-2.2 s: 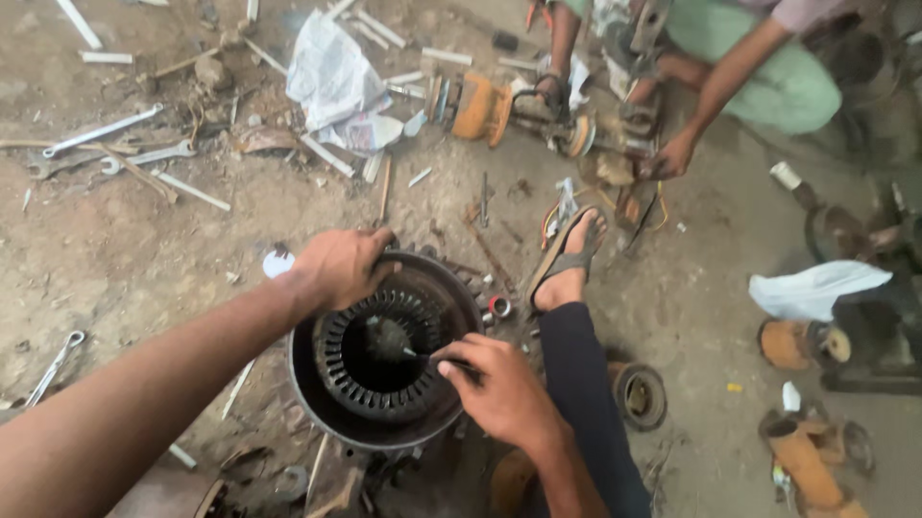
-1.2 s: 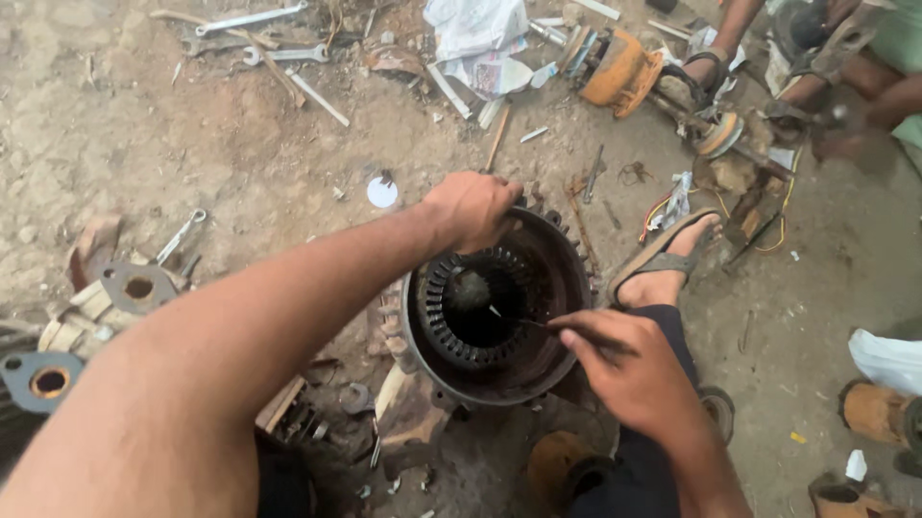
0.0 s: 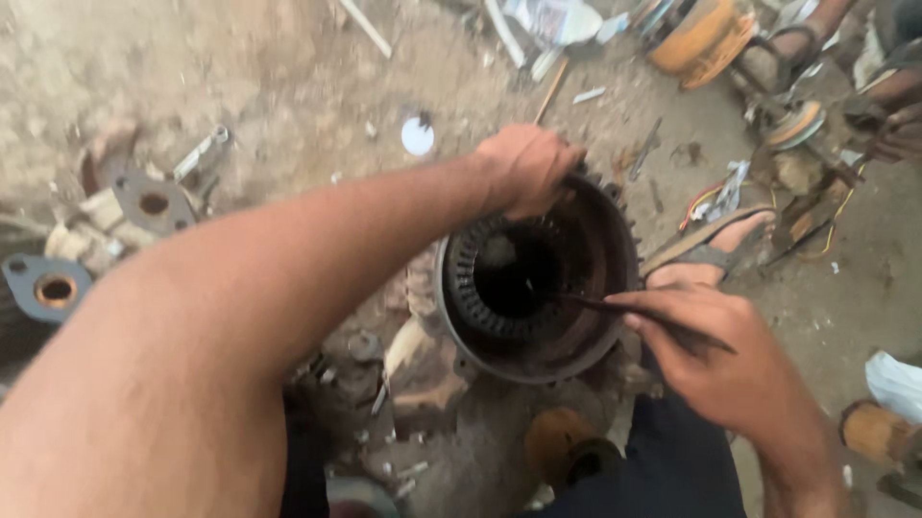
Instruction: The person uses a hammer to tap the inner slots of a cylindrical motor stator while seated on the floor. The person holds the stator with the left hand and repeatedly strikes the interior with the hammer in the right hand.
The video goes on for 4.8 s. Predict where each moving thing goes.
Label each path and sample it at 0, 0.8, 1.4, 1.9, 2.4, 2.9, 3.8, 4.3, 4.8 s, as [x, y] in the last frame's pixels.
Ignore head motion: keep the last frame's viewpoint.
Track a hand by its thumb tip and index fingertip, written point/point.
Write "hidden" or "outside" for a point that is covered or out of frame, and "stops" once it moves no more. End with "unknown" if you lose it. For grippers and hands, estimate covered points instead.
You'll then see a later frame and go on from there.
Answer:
rusty flat metal bar: [634, 314] [668, 376] [776, 382] [784, 474] [716, 485] [704, 498] outside [887, 394] [908, 375]
left hand: [564, 198]/[562, 165] [613, 238]/[609, 197] [617, 242]/[610, 210] [626, 258]/[614, 216] [624, 249]/[616, 214] [611, 238]/[606, 198] [771, 220]/[711, 165] [910, 140]/[804, 64] outside
right hand: [632, 320]/[614, 294] [662, 387]/[635, 360] [773, 386]/[757, 361] [790, 474]/[773, 446] [718, 466]/[720, 459] [718, 470]/[700, 459] outside/[882, 474] outside/[849, 411] outside/[878, 387]

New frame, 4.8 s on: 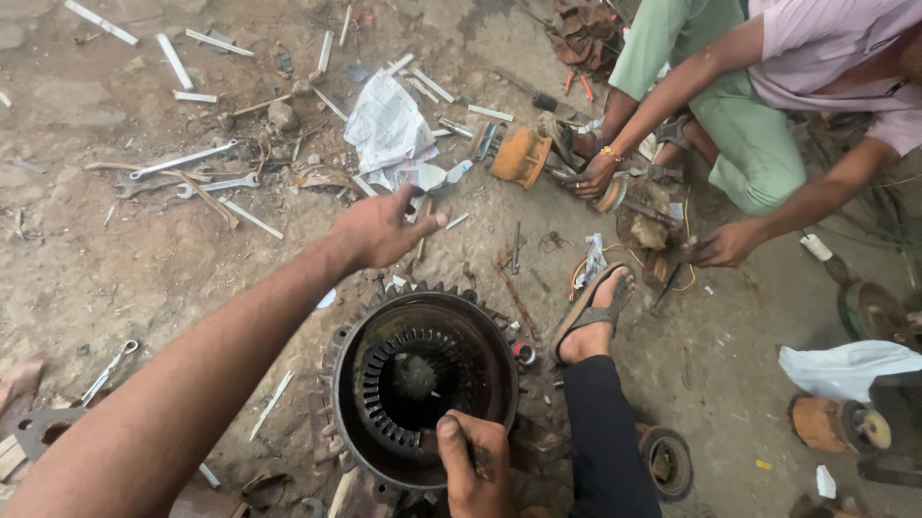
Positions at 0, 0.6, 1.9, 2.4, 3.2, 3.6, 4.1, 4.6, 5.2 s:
rusty flat metal bar: [458, 446] [470, 450] [477, 444] [496, 448] [519, 454] [528, 456] [538, 454] [551, 454] [552, 451]
left hand: [445, 219]/[413, 190] [417, 178]/[356, 147] [464, 312]/[444, 275] [465, 310]/[447, 285] [479, 310]/[467, 285] [486, 308]/[470, 287] [491, 308]/[471, 286] [501, 306]/[480, 286] [500, 307]/[477, 290]
right hand: [451, 414]/[458, 455] [459, 422]/[469, 466] [465, 419]/[483, 463] [495, 431]/[495, 438] [494, 425]/[506, 464] [508, 428]/[513, 466] [518, 420]/[523, 465] [526, 421]/[532, 457] [528, 416]/[544, 458]

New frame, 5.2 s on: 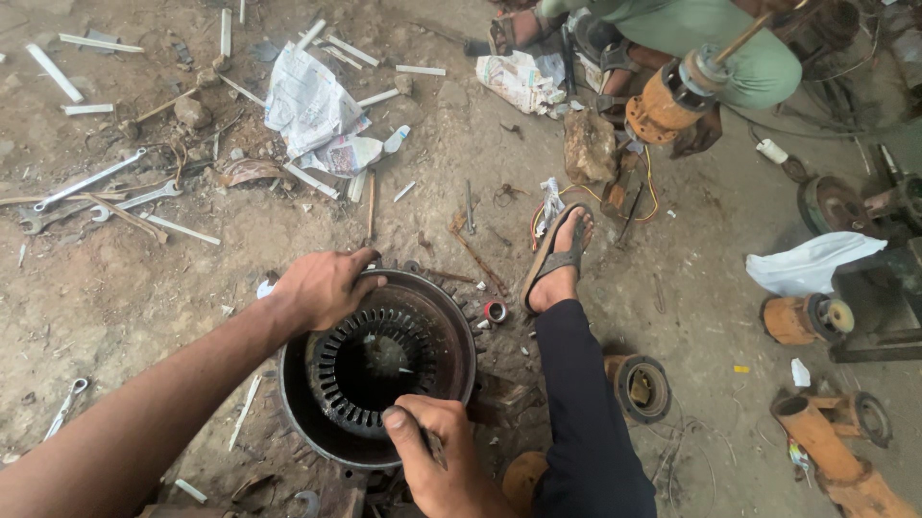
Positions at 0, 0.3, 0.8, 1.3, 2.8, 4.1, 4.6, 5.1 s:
left hand: [385, 281]/[365, 267] [385, 278]/[365, 259] [391, 276]/[370, 265] [362, 282]/[350, 260] [366, 278]/[352, 256] [374, 276]/[353, 265] stops
right hand: [390, 404]/[421, 443] [389, 406]/[420, 442] [400, 403]/[426, 438] [420, 377]/[412, 422] [430, 375]/[433, 433] [435, 375]/[436, 433] stops

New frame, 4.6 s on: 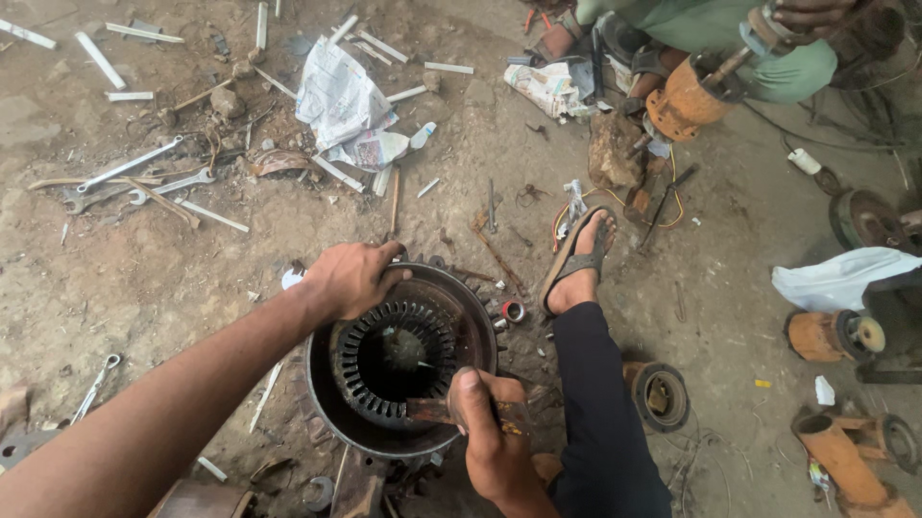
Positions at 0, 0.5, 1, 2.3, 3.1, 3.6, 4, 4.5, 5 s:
rusty flat metal bar: [461, 413] [467, 412] [469, 411] [466, 413] [465, 425] [465, 427] [469, 423] [470, 423] [470, 457]
right hand: [471, 370]/[470, 423] [473, 370]/[473, 422] [476, 370]/[473, 423] [471, 372]/[473, 427] [471, 385]/[472, 436] [467, 387]/[473, 438] [473, 383]/[466, 430] [473, 384]/[475, 436] [479, 395]/[475, 452]

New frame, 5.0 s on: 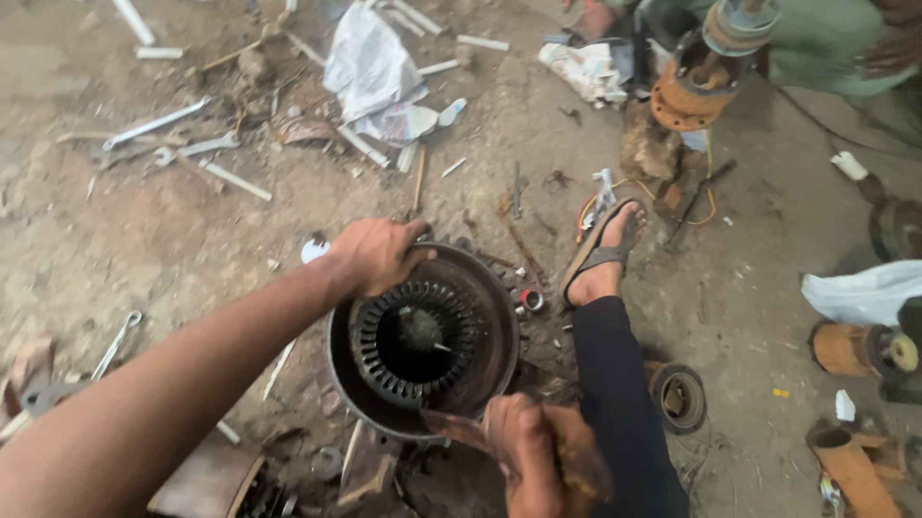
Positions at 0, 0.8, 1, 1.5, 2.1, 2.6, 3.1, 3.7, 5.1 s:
rusty flat metal bar: [504, 445] [539, 425] [563, 421] [506, 389] [410, 382] [422, 374] [459, 396] [474, 387] [490, 385]
left hand: [436, 255]/[414, 241] [444, 253]/[431, 230] [453, 251]/[437, 235] [425, 242]/[407, 226] [392, 244]/[376, 232] [368, 249]/[358, 233] [399, 247]/[381, 226] [406, 242]/[388, 221] [413, 240]/[392, 230]
right hand: [518, 381]/[507, 440] [573, 392]/[557, 427] [617, 394]/[590, 419] [577, 355]/[535, 403] [449, 355]/[439, 396] [479, 335]/[458, 392] [507, 369]/[487, 421] [520, 354]/[496, 408] [534, 349]/[513, 403]

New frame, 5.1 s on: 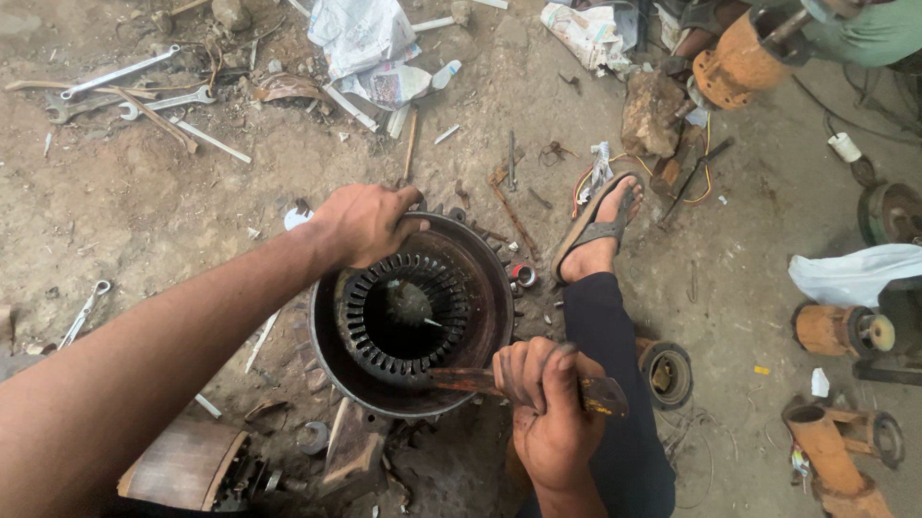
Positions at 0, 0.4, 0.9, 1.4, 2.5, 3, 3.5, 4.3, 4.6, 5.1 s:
rusty flat metal bar: [521, 386] [512, 387] [522, 385] [563, 391] [566, 382] [564, 384] [561, 381] [563, 384] [563, 384] [553, 384]
left hand: [428, 224]/[404, 212] [422, 222]/[401, 205] [428, 218]/[414, 191] [458, 220]/[438, 206] [443, 218]/[421, 212] [445, 220]/[421, 211] [445, 219]/[418, 210] [451, 218]/[425, 208] [446, 217]/[416, 211] [440, 216]/[412, 208]
right hand: [573, 352]/[543, 404] [564, 353]/[538, 400] [563, 347]/[539, 397] [589, 353]/[573, 403] [595, 343]/[569, 399] [594, 345]/[568, 398] [593, 345]/[569, 402] [602, 348]/[573, 402] [603, 347]/[569, 402] [598, 347]/[563, 404]

